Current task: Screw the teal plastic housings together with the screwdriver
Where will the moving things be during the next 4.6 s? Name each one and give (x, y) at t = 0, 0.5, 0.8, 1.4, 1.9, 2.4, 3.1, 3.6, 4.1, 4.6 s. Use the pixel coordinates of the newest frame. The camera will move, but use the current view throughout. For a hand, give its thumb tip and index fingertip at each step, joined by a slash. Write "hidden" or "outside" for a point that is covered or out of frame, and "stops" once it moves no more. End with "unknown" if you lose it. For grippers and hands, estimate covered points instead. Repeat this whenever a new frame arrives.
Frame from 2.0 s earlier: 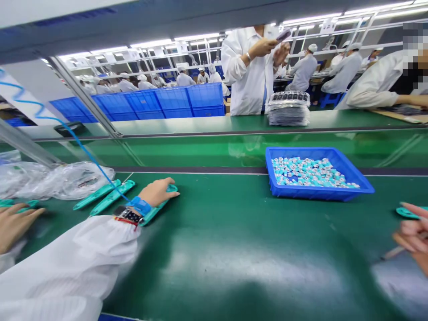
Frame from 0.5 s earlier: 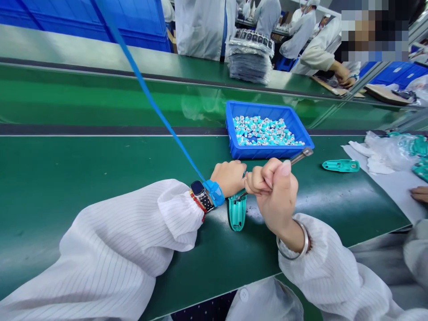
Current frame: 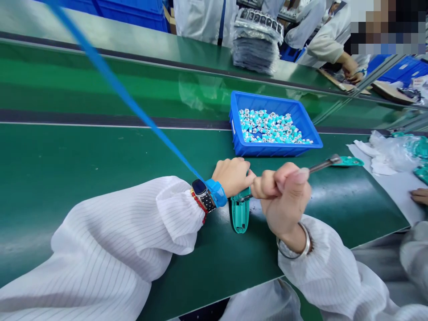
metal screwdriver: (289, 179) (299, 176) (297, 178) (322, 199) (291, 217) (298, 221) (298, 208) (286, 206) (295, 130) (265, 122)
teal plastic housing: (241, 203) (240, 202) (241, 201) (239, 196) (240, 196) (242, 198) (240, 194) (239, 194) (243, 194) (237, 199)
left hand: (250, 173)/(244, 177) (250, 170)/(243, 175) (250, 171)/(244, 176) (248, 169)/(242, 173) (249, 169)/(243, 172) (249, 169)/(244, 172) (247, 167)/(241, 168) (246, 167)/(241, 169) (252, 175)/(245, 163) (258, 166)/(253, 177)
right hand: (312, 166)/(288, 192) (327, 157)/(300, 186) (321, 162)/(295, 190) (343, 188)/(309, 213) (314, 209)/(289, 230) (315, 215)/(292, 235) (312, 198)/(290, 220) (297, 197)/(279, 217) (282, 124)/(278, 126) (257, 123)/(259, 123)

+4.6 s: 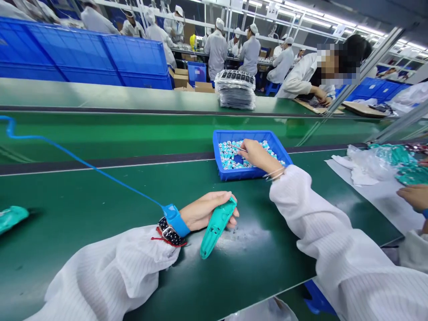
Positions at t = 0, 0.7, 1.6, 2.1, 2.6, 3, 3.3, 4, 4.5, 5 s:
metal screwdriver: (246, 152) (243, 201) hidden hidden (251, 199) (248, 198) (245, 198) (242, 209) (256, 199) (251, 202)
teal plastic housing: (218, 227) (207, 230) (293, 192) (322, 179) stops
teal plastic housing: (11, 218) (11, 218) (11, 218) (27, 241) (217, 234) (219, 231) (218, 231) (216, 234) stops
left hand: (234, 194)/(234, 204) (234, 245)/(226, 237) (174, 212)/(175, 201) (97, 204)/(89, 196) (232, 200)/(229, 202) (235, 200)/(232, 203) (236, 203)/(233, 203) (235, 204)/(232, 206) (234, 199)/(230, 205) (234, 199)/(231, 205)
right hand: (239, 153)/(241, 153) (231, 223)/(234, 215) unknown

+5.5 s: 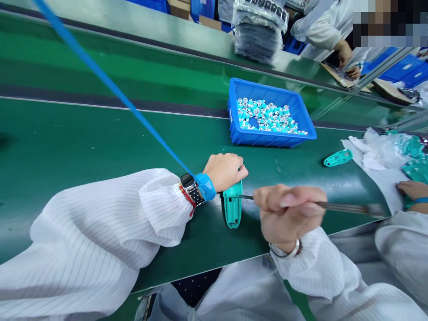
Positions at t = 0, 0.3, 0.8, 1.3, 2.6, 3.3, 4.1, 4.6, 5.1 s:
metal screwdriver: (311, 204) (301, 220) (293, 219) (293, 223) (309, 153) (284, 118) (291, 203) (287, 207) (332, 180)
teal plastic housing: (233, 199) (232, 198) (233, 199) (234, 199) (244, 192) (220, 189) (236, 225) (257, 200) (314, 151)
left hand: (242, 167)/(237, 173) (242, 167)/(236, 171) (243, 167)/(237, 171) (243, 167)/(238, 171) (247, 173)/(242, 169) (255, 163)/(240, 168) (279, 241)/(252, 235) (205, 175)/(199, 161) (52, 147)/(35, 133)
right hand: (312, 208)/(286, 214) (311, 217)/(290, 227) (303, 215)/(282, 224) (297, 223)/(275, 228) (293, 135)/(292, 134) (264, 119)/(266, 121) (272, 214)/(267, 204) (284, 183)/(281, 192) (332, 166)/(341, 158)

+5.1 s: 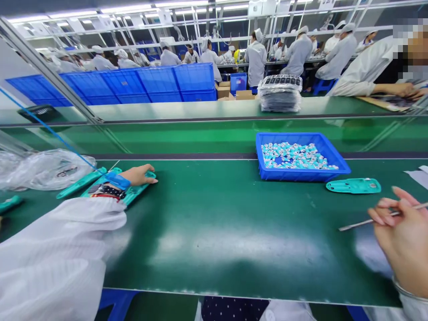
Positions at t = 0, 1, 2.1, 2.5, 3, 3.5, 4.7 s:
metal screwdriver: (388, 215) (293, 191) (300, 187) (293, 188) (295, 189) (293, 189) (294, 217)
teal plastic housing: (137, 189) (256, 210) (249, 209) (249, 209) (248, 209) (248, 209) (245, 212)
left hand: (161, 181)/(156, 174) (275, 192)/(264, 196) (270, 193)/(264, 196) stops
right hand: (381, 197)/(390, 187) (302, 175)/(289, 188) (300, 178)/(290, 187) (298, 178)/(287, 186) (299, 181)/(287, 189) (298, 181)/(286, 189) (298, 214)/(282, 222)

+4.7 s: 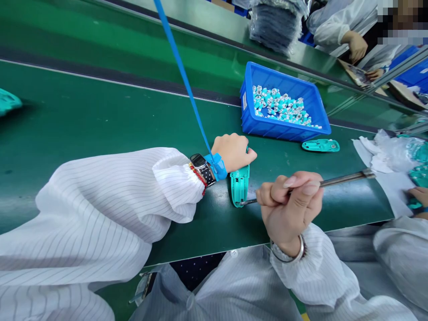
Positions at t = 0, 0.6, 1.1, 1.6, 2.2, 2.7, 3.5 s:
metal screwdriver: (308, 187) (302, 199) (297, 188) (262, 178) (294, 106) (290, 102) (300, 99)
teal plastic housing: (239, 179) (238, 175) (234, 171) (226, 163) (216, 150) (211, 159) (212, 167)
right hand: (312, 183)/(289, 192) (288, 193)/(271, 197) (295, 181)/(280, 187) (258, 171)/(242, 173) (277, 104)/(281, 101) (278, 101)/(280, 98) (284, 97)/(275, 99)

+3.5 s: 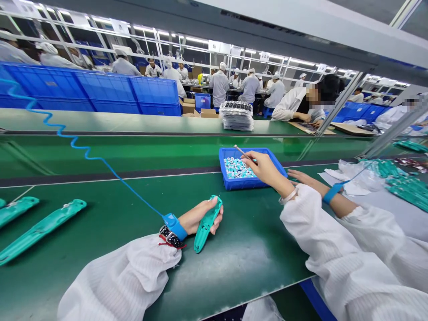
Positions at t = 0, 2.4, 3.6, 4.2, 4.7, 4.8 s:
metal screwdriver: (253, 161) (298, 191) (242, 200) (241, 197) (251, 202) (258, 199)
teal plastic housing: (207, 224) (310, 179) stops
teal plastic housing: (41, 230) (72, 225) (223, 229) stops
left hand: (218, 197)/(221, 213) (126, 204)/(123, 200) (238, 211)/(233, 210) (242, 213)/(237, 212) (237, 207)/(234, 213) (237, 207)/(234, 212)
right hand: (242, 163)/(240, 164) (287, 185)/(287, 179) (257, 183)/(246, 205) (248, 184)/(245, 206) (258, 191)/(255, 214) (263, 187)/(260, 211)

